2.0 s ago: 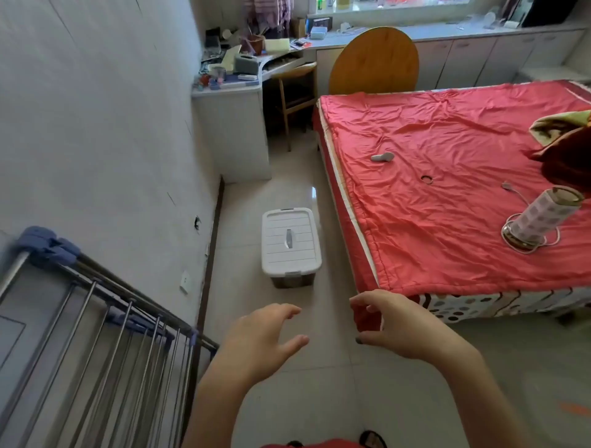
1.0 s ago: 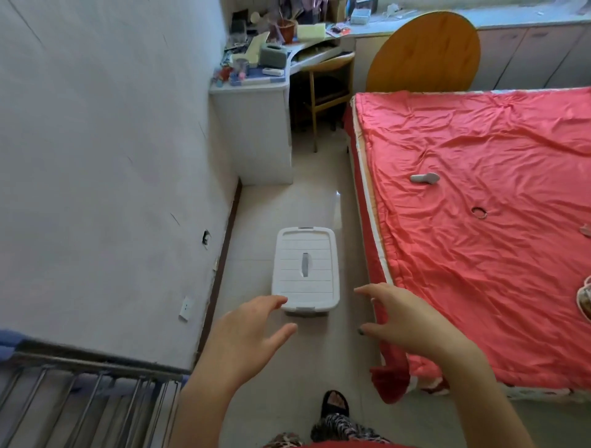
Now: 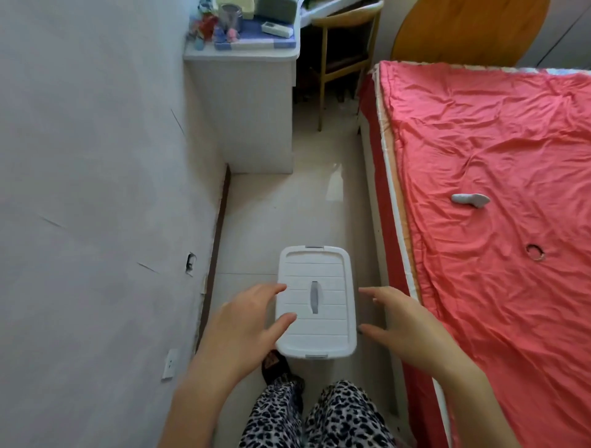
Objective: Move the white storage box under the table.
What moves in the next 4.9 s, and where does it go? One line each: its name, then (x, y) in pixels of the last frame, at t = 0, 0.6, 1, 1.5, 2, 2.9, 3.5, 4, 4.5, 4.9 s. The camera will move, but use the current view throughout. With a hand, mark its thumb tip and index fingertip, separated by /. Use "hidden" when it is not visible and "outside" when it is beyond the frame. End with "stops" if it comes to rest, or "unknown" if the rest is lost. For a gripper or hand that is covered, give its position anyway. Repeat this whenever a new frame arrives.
white storage box with grey handle: (316, 299) (316, 299) (316, 299) (316, 299) (316, 299) (315, 296) (314, 301) (322, 295) (328, 253) (331, 220)
left hand: (296, 309)/(287, 277) (292, 257)/(283, 242) (295, 268)/(286, 259) (297, 281)/(291, 274) (293, 292)/(283, 285) (290, 302)/(276, 301) (285, 307)/(268, 307) (286, 300)/(266, 297) (276, 254)/(254, 246) (267, 223)/(239, 211)
right hand: (358, 327)/(357, 284) (339, 270)/(343, 248) (338, 273)/(345, 260) (337, 287)/(344, 277) (339, 297)/(349, 289) (336, 301)/(351, 296) (339, 303)/(356, 298) (352, 300)/(372, 298) (371, 262)/(388, 255) (383, 230)/(401, 218)

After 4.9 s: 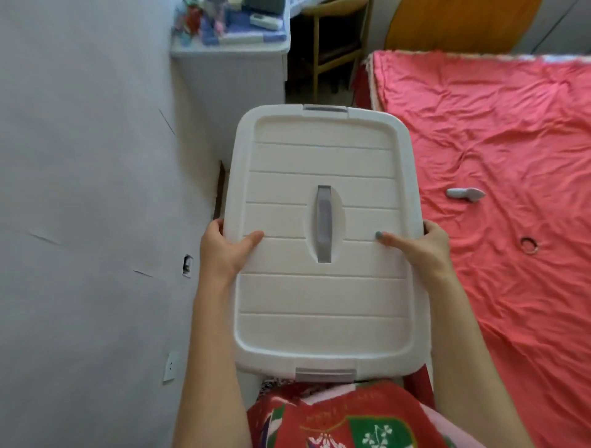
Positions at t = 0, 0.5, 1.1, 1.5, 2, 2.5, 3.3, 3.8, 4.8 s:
white storage box with grey handle: (324, 227) (284, 211) (249, 135) (242, 99) (228, 91) (220, 97) (237, 131) (240, 154) (243, 175)
left hand: (260, 232)/(232, 221) (218, 213)/(192, 202) (194, 145)/(169, 143) (191, 113)/(168, 114) (186, 101)/(168, 101) (182, 105)/(167, 106) (209, 139)/(195, 144) (216, 160)/(204, 164) (222, 179)/(210, 182)
right hand: (376, 236)/(394, 223) (338, 220)/(360, 206) (292, 132)/(311, 135) (280, 93)/(300, 97) (260, 89)/(282, 94) (249, 97)/(269, 101) (259, 130)/(277, 132) (259, 154)/(274, 156) (260, 177)/(274, 175)

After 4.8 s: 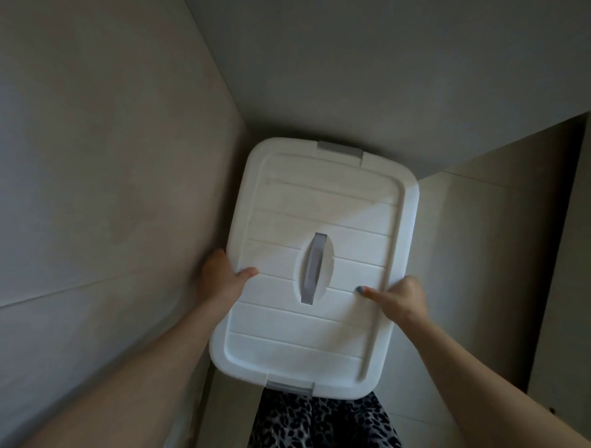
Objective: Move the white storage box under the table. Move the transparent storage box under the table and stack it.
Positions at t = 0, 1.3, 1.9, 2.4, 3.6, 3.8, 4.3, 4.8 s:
white storage box with grey handle: (314, 268) (308, 257) (307, 257) (336, 292) stops
left hand: (259, 269)/(228, 262) (259, 261)/(233, 258) (256, 264)/(227, 244) (296, 293)/(271, 263) unknown
right hand: (357, 287)/(394, 294) (347, 274)/(378, 273) (352, 277)/(378, 272) (349, 292)/(358, 258) unknown

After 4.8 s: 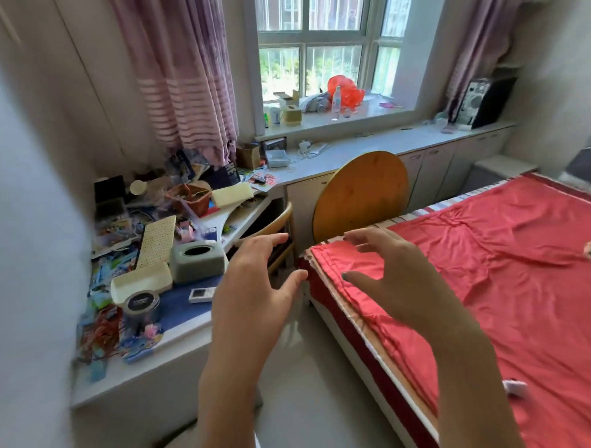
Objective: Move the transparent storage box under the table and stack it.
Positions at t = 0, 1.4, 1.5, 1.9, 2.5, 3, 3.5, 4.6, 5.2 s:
left hand: (309, 275)/(289, 234) outside unknown

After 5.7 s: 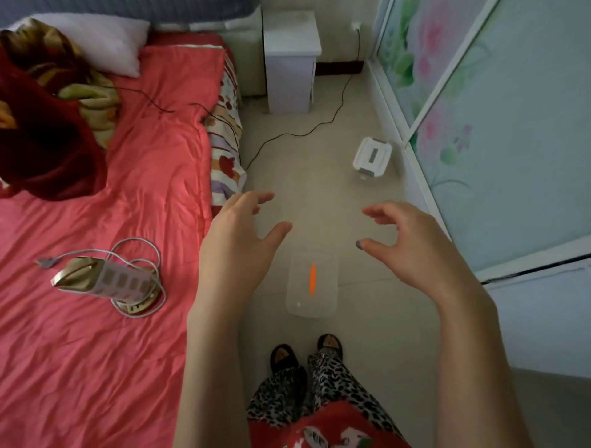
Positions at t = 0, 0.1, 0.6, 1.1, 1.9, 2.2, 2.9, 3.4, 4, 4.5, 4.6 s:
left hand: (288, 221)/(276, 197) (292, 221)/(279, 195) (304, 218)/(294, 198) (306, 229)/(297, 213) (305, 246)/(298, 234) (305, 251)/(297, 241) (302, 267)/(294, 260) (302, 278)/(289, 268) (304, 285)/(282, 276) (304, 288)/(290, 281) (305, 288)/(290, 280)
right hand: (357, 241)/(360, 210) (353, 239)/(357, 210) (341, 227)/(344, 206) (340, 236)/(343, 219) (334, 253)/(339, 241) (334, 261)/(340, 250) (332, 273)/(339, 265) (325, 281)/(340, 273) stops

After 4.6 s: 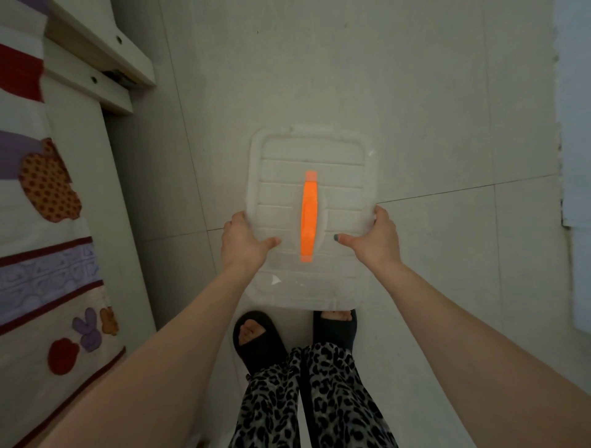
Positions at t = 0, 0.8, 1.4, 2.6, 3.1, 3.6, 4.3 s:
transparent storage box with orange handle: (309, 217) (318, 192) hidden hidden hidden hidden hidden
left hand: (283, 240)/(249, 219) (255, 248)/(179, 199) unknown
right hand: (332, 236)/(366, 208) (372, 241)/(444, 172) unknown

